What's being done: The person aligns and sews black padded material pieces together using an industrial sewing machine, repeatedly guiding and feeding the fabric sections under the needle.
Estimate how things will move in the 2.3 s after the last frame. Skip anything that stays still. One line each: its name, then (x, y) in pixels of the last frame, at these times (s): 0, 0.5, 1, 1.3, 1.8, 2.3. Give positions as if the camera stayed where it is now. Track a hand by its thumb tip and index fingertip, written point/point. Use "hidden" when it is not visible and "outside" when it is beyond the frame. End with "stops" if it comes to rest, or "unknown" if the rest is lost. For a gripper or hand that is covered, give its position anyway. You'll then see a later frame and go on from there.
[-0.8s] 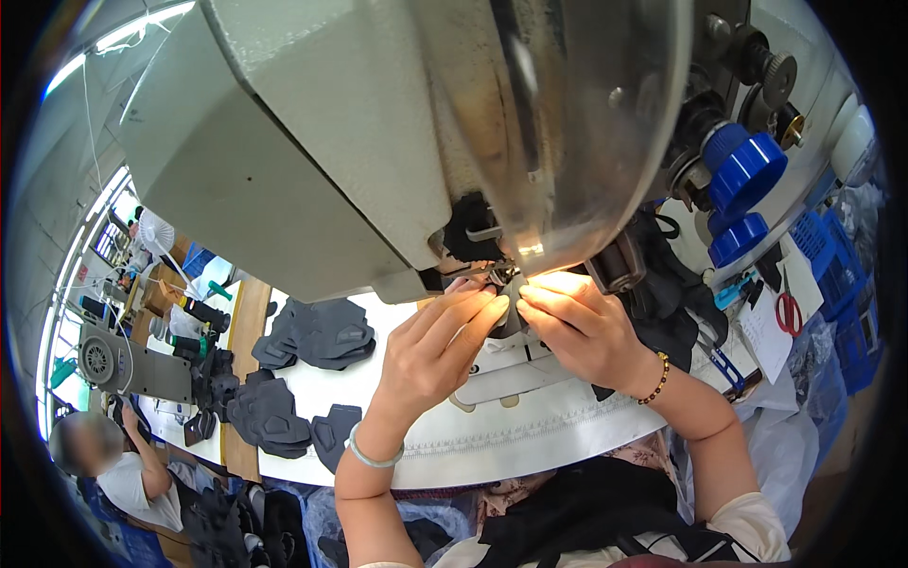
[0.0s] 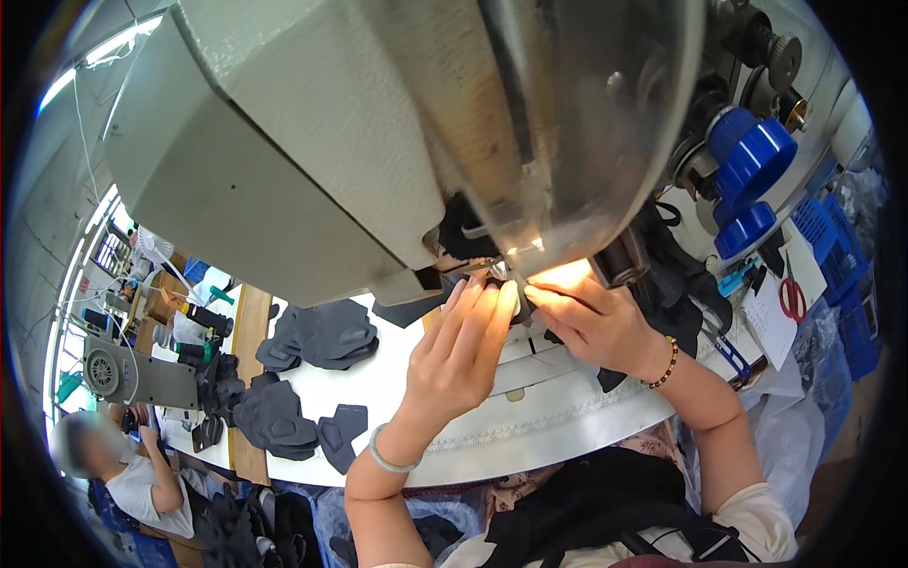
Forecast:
left hand: (490, 322)/(501, 291) (494, 318)/(496, 297) (490, 315)/(501, 300) (488, 315)/(502, 302) (493, 307)/(493, 291) (485, 301)/(478, 294)
right hand: (542, 315)/(530, 299) (539, 315)/(536, 304) (542, 314)/(536, 304) (546, 319)/(533, 309) (533, 310)/(528, 298) (549, 291)/(546, 272)

